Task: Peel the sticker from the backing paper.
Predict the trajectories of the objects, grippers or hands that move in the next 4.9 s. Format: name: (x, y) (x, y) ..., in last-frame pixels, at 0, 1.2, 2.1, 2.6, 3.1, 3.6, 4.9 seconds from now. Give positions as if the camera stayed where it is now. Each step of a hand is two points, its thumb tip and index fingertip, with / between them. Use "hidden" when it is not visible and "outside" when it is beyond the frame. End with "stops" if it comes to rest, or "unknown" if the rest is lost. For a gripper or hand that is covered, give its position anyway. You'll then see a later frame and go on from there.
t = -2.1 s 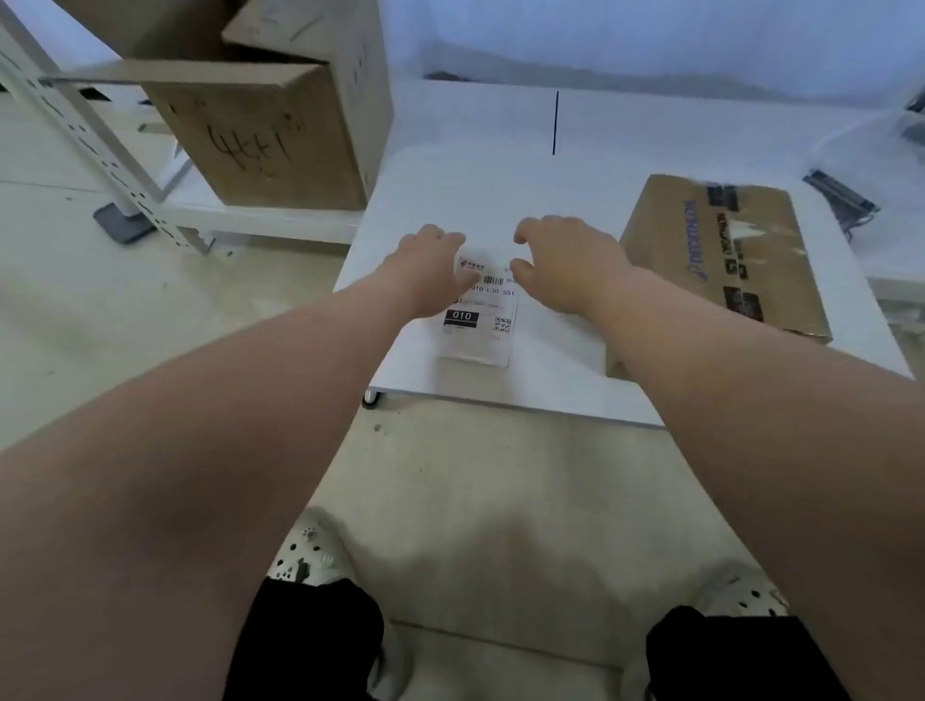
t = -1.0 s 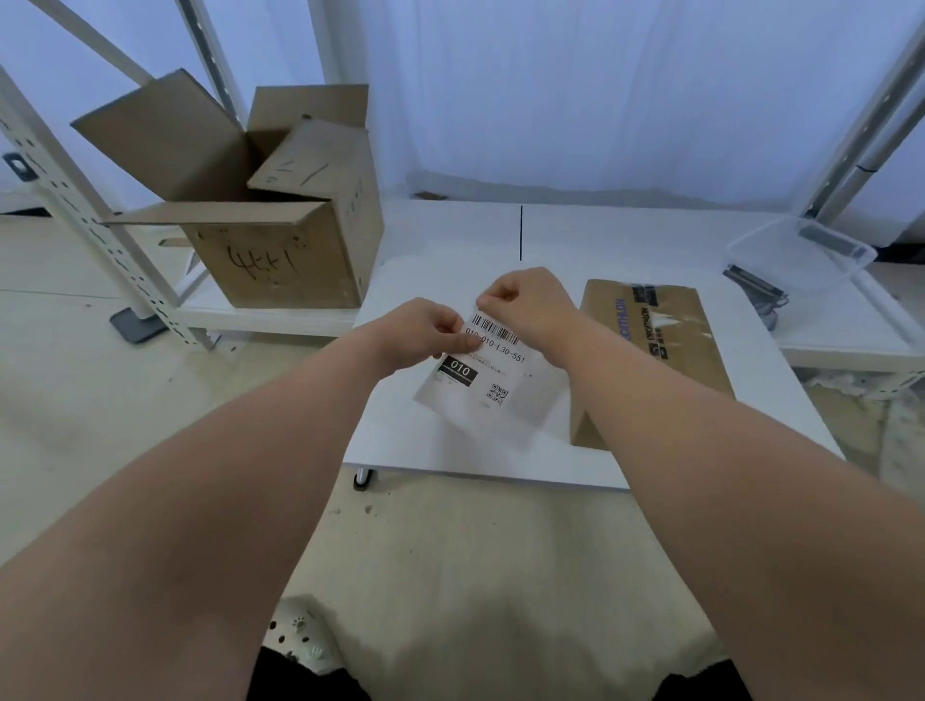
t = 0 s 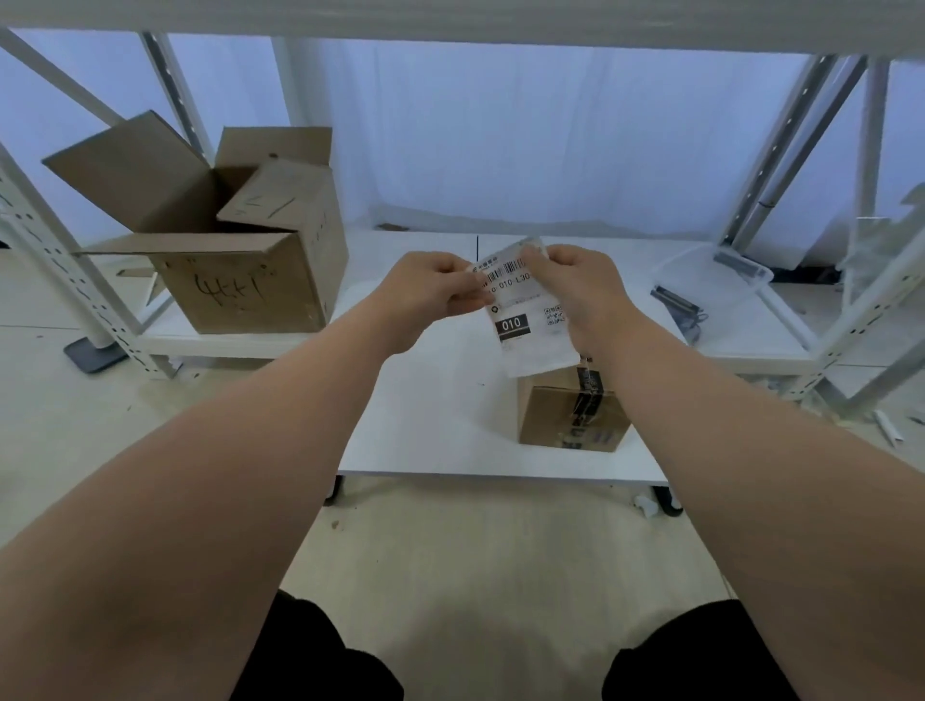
white shipping label sticker: (526, 309) (509, 347) (518, 336) (509, 331) (510, 331) (508, 326) (483, 306)
left hand: (485, 279)/(481, 284) (472, 287)/(475, 298) (472, 285)/(469, 294) (473, 274)/(474, 285) (474, 279)/(478, 285) (476, 292)/(478, 296) (469, 259)/(470, 277)
right hand: (519, 254)/(516, 265) (484, 276)/(483, 289) (472, 277)/(480, 270) (479, 267)/(486, 280) (478, 269)/(488, 281) (486, 257)/(495, 267) (475, 256)/(469, 259)

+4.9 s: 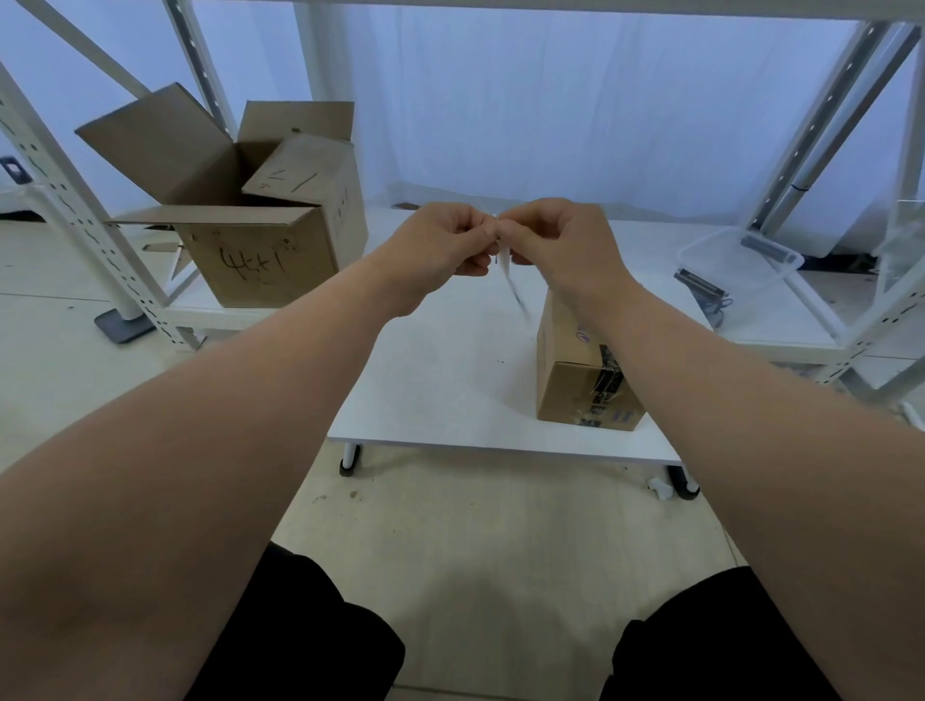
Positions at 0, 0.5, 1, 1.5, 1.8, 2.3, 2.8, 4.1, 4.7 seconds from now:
white shipping label sticker: (510, 278) (481, 284) (480, 283) (483, 275) (486, 251) (488, 257) (505, 258) (491, 243) (505, 262)
translucent backing paper: hidden (479, 287) (477, 286) (480, 278) (483, 253) (487, 260) (502, 258) (485, 243) (489, 252)
left hand: (496, 230)/(497, 248) (497, 232)/(507, 239) (500, 224)/(504, 238) (501, 223)/(499, 231) (502, 220)/(501, 232) (502, 222)/(503, 231) (506, 216)/(495, 232) (483, 239)/(476, 241) (493, 229)/(482, 241)

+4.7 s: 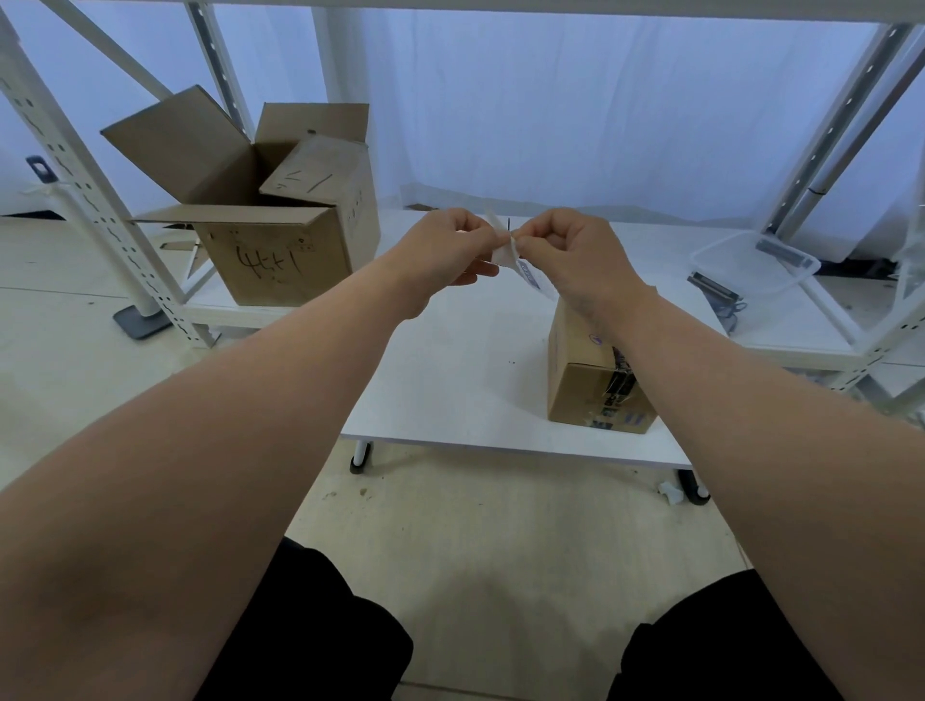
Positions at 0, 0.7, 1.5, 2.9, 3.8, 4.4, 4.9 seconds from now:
white shipping label sticker: (520, 263) (501, 266) (513, 277) (510, 269) (521, 288) (505, 286) (510, 278)
translucent backing paper: (504, 253) (495, 270) (509, 281) (504, 274) (514, 291) (499, 289) (496, 281)
left hand: (509, 230)/(498, 242) (497, 245)/(494, 252) (515, 245)/(505, 244) (501, 246)/(495, 253) (523, 244)/(502, 257) (512, 249)/(502, 258) (488, 257)/(486, 264)

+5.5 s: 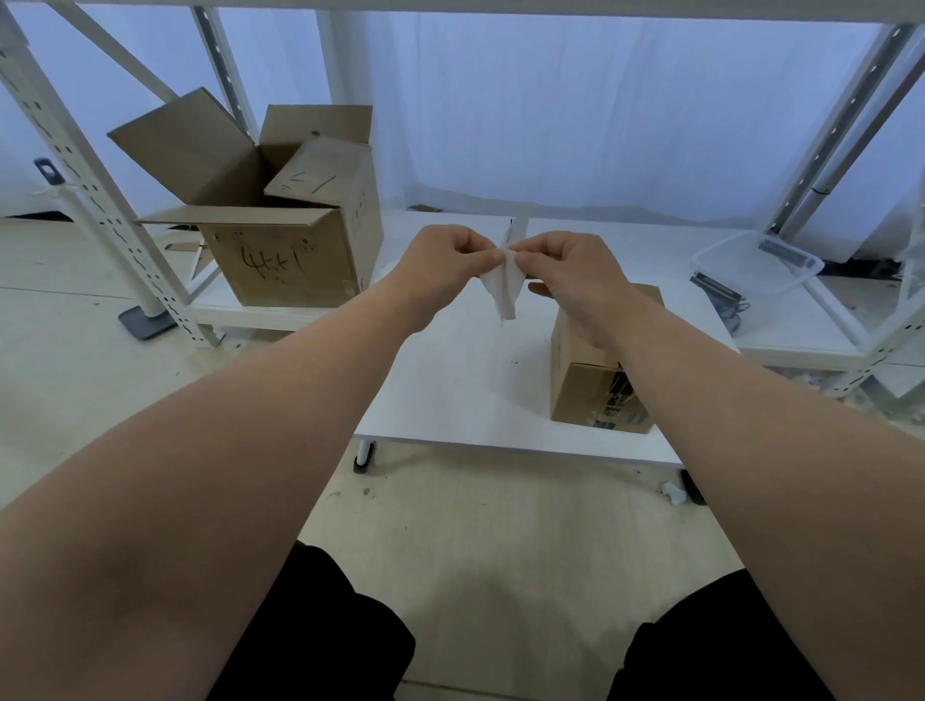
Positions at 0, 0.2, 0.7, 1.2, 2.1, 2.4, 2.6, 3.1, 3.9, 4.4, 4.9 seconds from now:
white shipping label sticker: (512, 270) (513, 265) (519, 260) (521, 266) (528, 232) (525, 226) (527, 229) (520, 231) (527, 234) (532, 229) (525, 225)
translucent backing paper: (497, 280) (496, 275) (497, 263) (508, 272) (497, 235) (494, 230) (493, 232) (488, 235) (483, 231) (499, 259) (500, 258)
left hand: (500, 255)/(498, 261) (498, 246)/(495, 250) (492, 234)/(488, 241) (520, 239)/(496, 236) (499, 225)/(481, 225) (511, 233)/(491, 245) (499, 229)/(467, 225) (508, 242)/(487, 261) (487, 224)/(451, 205) (515, 243)/(500, 254) (500, 253)/(509, 251)
right hand: (519, 257)/(505, 254) (513, 240)/(502, 254) (518, 253)/(508, 244) (517, 246)/(522, 258) (521, 245)/(516, 240) (520, 248)/(516, 248) (524, 248)/(519, 243) (517, 252)/(514, 253) (524, 253)/(515, 238) (527, 246)/(524, 230) (500, 241)/(510, 237)

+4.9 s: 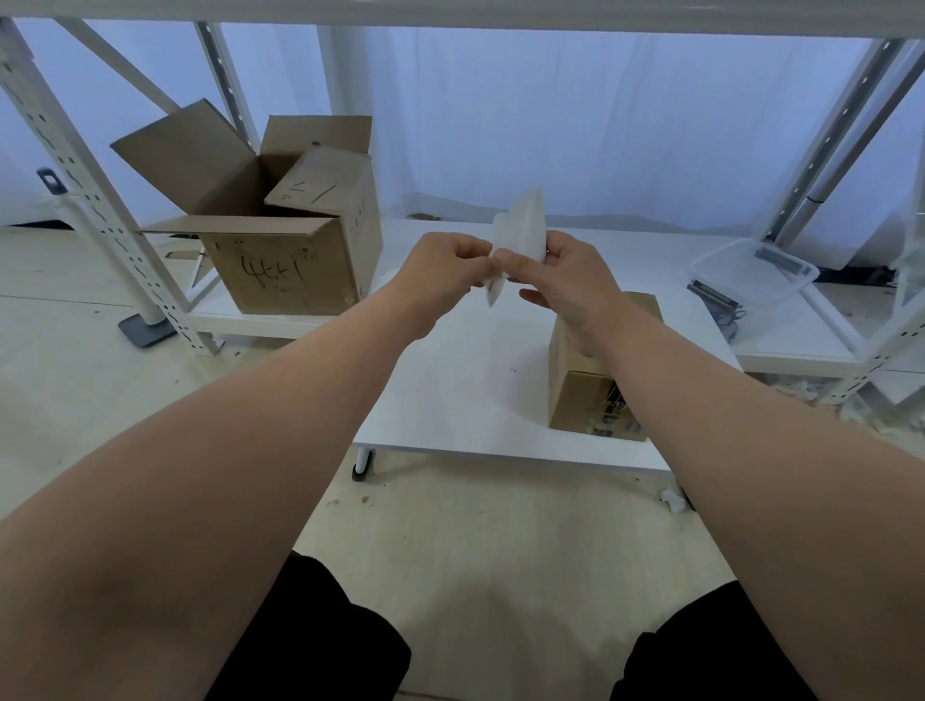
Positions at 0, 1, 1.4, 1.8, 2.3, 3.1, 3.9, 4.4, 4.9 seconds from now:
white shipping label sticker: (522, 236) (533, 232) (526, 239) (517, 247) (500, 299) (516, 300) (528, 295) (536, 282) (517, 286)
translucent backing paper: (497, 267) (493, 260) (495, 260) (480, 265) (474, 311) (477, 302) (490, 298) (490, 291) (471, 301)
left hand: (497, 263)/(506, 261) (483, 253)/(478, 242) (499, 241)/(497, 254) (484, 244)/(477, 251) (482, 268)/(475, 267) (480, 266)/(482, 266) (489, 259)/(486, 244) (483, 254)/(477, 238) (489, 265)/(484, 261)
right hand: (497, 251)/(506, 247) (528, 262)/(532, 232) (525, 266)/(519, 251) (516, 277)/(514, 263) (497, 275)/(500, 274) (521, 276)/(513, 265) (534, 271)/(527, 251) (553, 256)/(547, 233) (522, 256)/(513, 232)

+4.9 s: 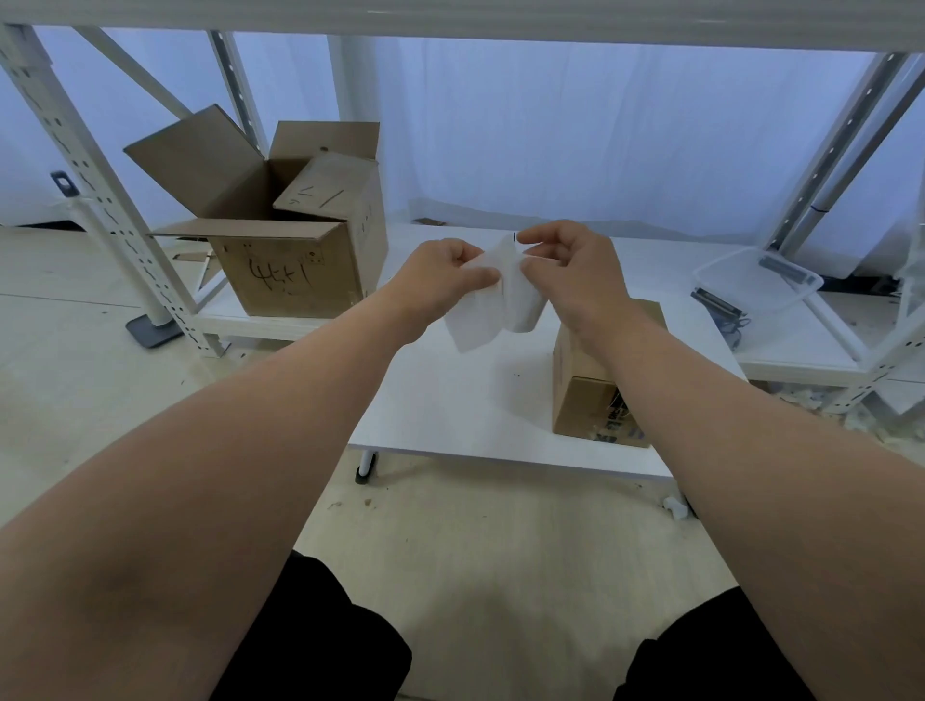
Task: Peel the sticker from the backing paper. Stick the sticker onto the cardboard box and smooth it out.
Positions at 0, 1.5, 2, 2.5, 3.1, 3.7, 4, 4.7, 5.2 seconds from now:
white shipping label sticker: (523, 292) (536, 270) (540, 270) (538, 265) (551, 258) (554, 256) (561, 260) (618, 270) (537, 286)
translucent backing paper: (477, 306) (487, 274) (485, 282) (480, 269) (480, 260) (483, 260) (488, 261) (469, 279) hidden
left hand: (495, 272)/(491, 267) (504, 253)/(484, 249) (494, 261)/(483, 257) (485, 246)/(489, 251) (476, 236)/(474, 240) (474, 231)/(465, 222) (474, 235)/(466, 226) (459, 253)/(457, 258) (455, 321)/(451, 317)
right hand: (529, 263)/(520, 239) (537, 232)/(544, 240) (547, 235)/(556, 242) (555, 240)/(563, 247) (577, 241)/(586, 250) (585, 235)/(610, 245) (586, 244)/(610, 240) (635, 233)/(657, 232) (541, 254)/(547, 261)

